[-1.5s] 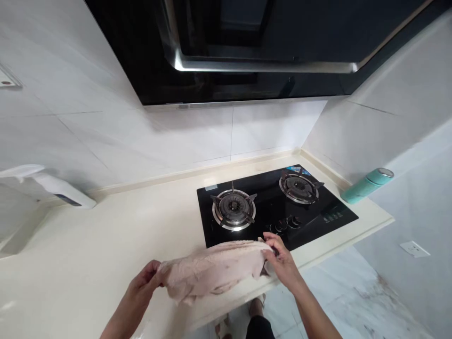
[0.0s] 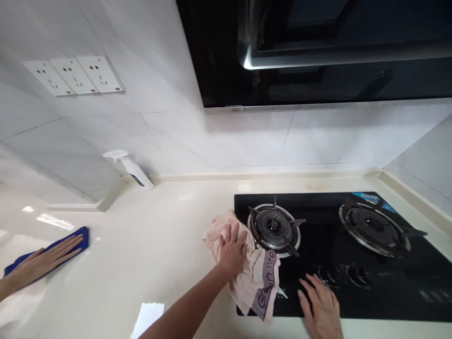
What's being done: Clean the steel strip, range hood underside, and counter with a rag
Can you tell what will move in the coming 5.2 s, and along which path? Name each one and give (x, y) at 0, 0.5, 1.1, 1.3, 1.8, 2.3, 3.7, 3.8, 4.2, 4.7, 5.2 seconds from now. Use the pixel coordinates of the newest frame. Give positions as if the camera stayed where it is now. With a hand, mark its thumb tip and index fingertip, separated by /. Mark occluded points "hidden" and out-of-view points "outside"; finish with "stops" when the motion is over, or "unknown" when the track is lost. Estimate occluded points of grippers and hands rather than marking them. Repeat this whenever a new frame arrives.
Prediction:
pink rag with purple lettered stripe: (244, 264) (238, 222) (245, 287) (252, 294) (256, 299) (282, 303) (434, 296) (425, 278) (424, 297) (384, 275) (322, 215)
left hand: (244, 244)/(247, 232) (245, 202)/(249, 196) (252, 282)/(259, 261) (269, 299)/(276, 276) (250, 311)/(265, 296) (230, 300)/(240, 295) unknown
right hand: (298, 293)/(297, 280) (300, 290)/(299, 276) (303, 285)/(302, 274) (267, 290)/(261, 269) (246, 274)/(243, 257) (306, 277)/(300, 263) (424, 253)/(425, 244) (423, 241)/(431, 233) (401, 290)/(404, 260) (355, 248)/(342, 246) (316, 195)/(314, 196)

